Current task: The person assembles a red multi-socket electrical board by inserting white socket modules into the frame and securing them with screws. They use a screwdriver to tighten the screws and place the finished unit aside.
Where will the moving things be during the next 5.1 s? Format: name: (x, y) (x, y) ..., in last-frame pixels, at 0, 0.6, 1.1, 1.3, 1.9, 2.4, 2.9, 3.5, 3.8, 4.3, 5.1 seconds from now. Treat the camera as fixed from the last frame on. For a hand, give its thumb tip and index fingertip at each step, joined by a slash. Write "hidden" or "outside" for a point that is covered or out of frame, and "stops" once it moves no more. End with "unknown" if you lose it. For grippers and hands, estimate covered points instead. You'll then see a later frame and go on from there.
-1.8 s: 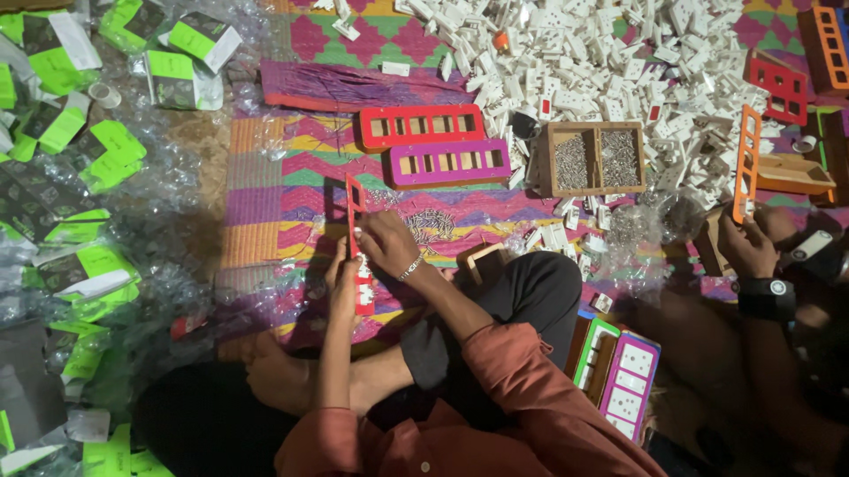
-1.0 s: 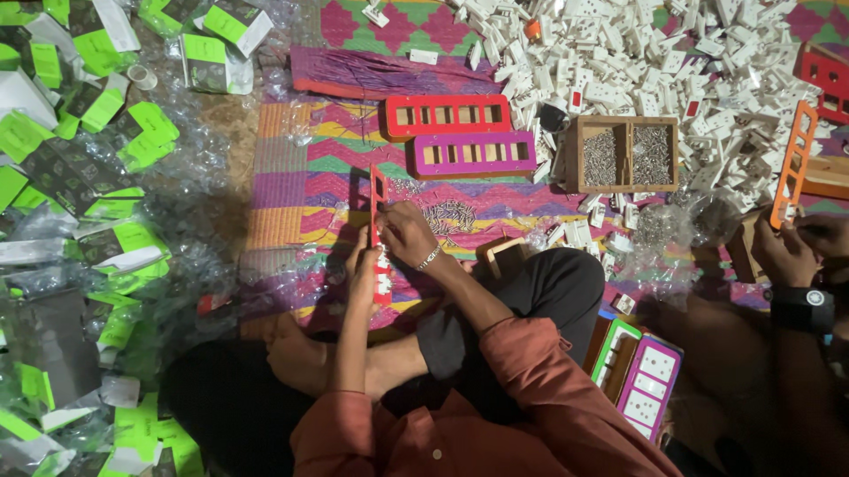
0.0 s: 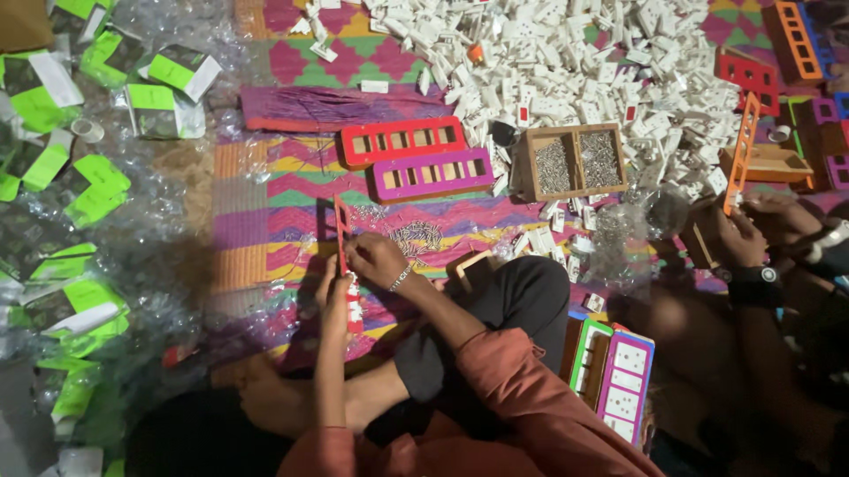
left hand: (350, 278)/(340, 254) (343, 276)/(328, 255) (340, 278)/(322, 254) (342, 277)/(325, 253) (343, 275)/(325, 250) (347, 274)/(331, 250) (349, 273)/(338, 252) (349, 272)/(340, 251) stops
right hand: (350, 255)/(351, 249) (392, 215)/(392, 212) (386, 226)/(382, 215) (374, 227)/(368, 220) (375, 219)/(378, 214) (374, 224)/(378, 218) (344, 254)/(341, 247) (349, 250)/(346, 243) (349, 251)/(347, 245) (350, 248)/(353, 246) (358, 248)/(358, 244)

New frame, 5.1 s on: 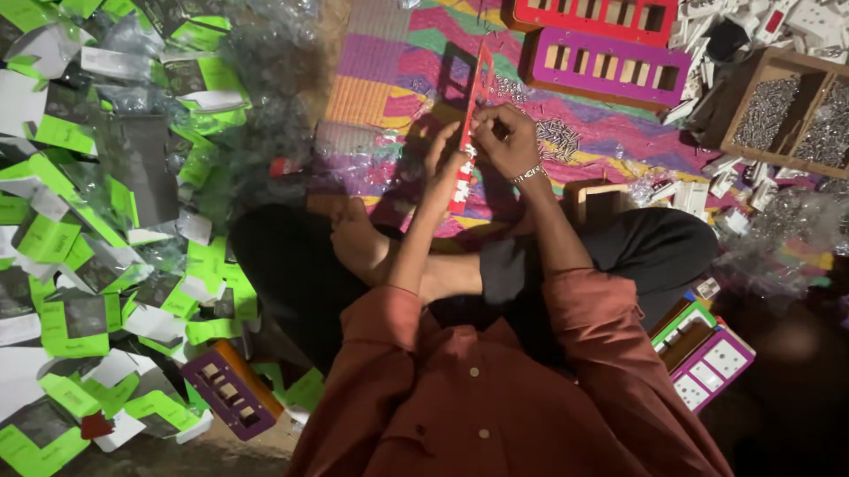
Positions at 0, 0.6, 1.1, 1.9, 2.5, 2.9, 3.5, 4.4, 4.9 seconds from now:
red socket board faceplate with white modules: (470, 129) (449, 132) (441, 127) (445, 136) (448, 137) (456, 136) (461, 139) (466, 136) (461, 129)
left hand: (466, 156)/(461, 127) (435, 143)/(437, 126) (431, 136)/(430, 116) (427, 161)/(425, 127) (436, 169)/(434, 136) (433, 173)/(432, 140) (454, 159)/(454, 128) (464, 161)/(463, 130) (460, 148)/(456, 125)
right hand: (477, 126)/(479, 121) (451, 114)/(455, 105) (443, 118)/(443, 108) (451, 128)/(452, 119) (453, 125)/(460, 120) (468, 128)/(469, 118) (470, 127)/(475, 120) (482, 128)/(478, 120) (471, 142)/(472, 133)

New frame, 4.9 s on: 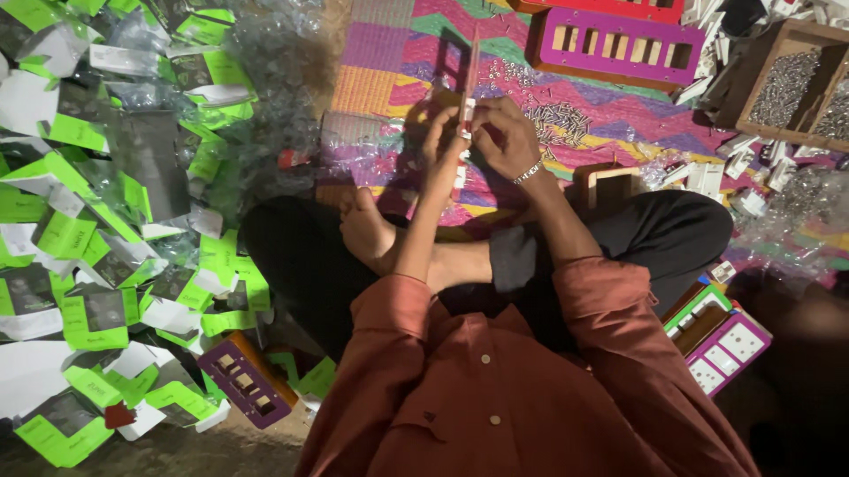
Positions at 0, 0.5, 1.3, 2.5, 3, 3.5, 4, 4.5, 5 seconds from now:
red socket board faceplate with white modules: (467, 115) (474, 114) (473, 118) (469, 120) (470, 122) (468, 124) (463, 123) (459, 131) (460, 131)
left hand: (467, 135)/(462, 112) (473, 141)/(470, 113) (472, 145)/(470, 114) (467, 146)/(464, 118) (466, 148)/(464, 120) (465, 153)/(464, 122) (469, 149)/(466, 114) (469, 157)/(461, 122) (462, 148)/(460, 125)

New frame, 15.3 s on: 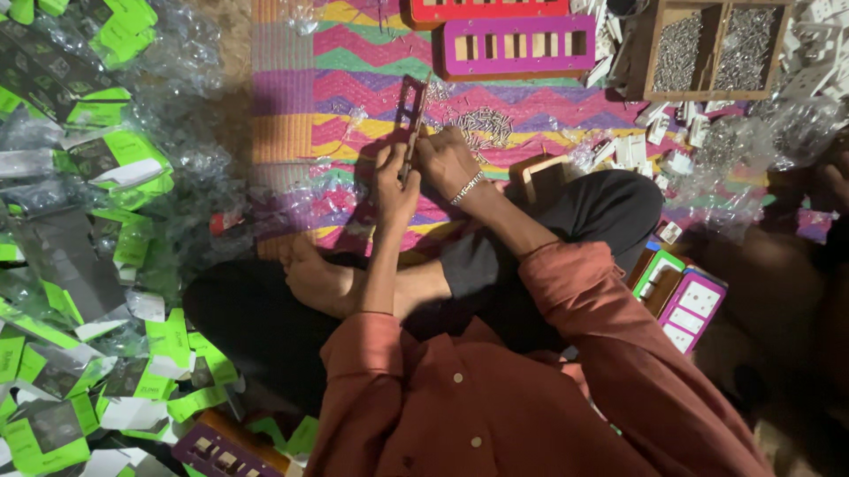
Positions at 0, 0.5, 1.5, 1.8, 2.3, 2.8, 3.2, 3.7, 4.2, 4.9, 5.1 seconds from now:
right hand: (419, 157)/(418, 140) (421, 155)/(428, 150) (422, 155)/(425, 155) (418, 158)/(423, 151) (409, 156)/(410, 144) (401, 158)/(407, 148) (410, 153)/(411, 150) (417, 159)/(420, 148) stops

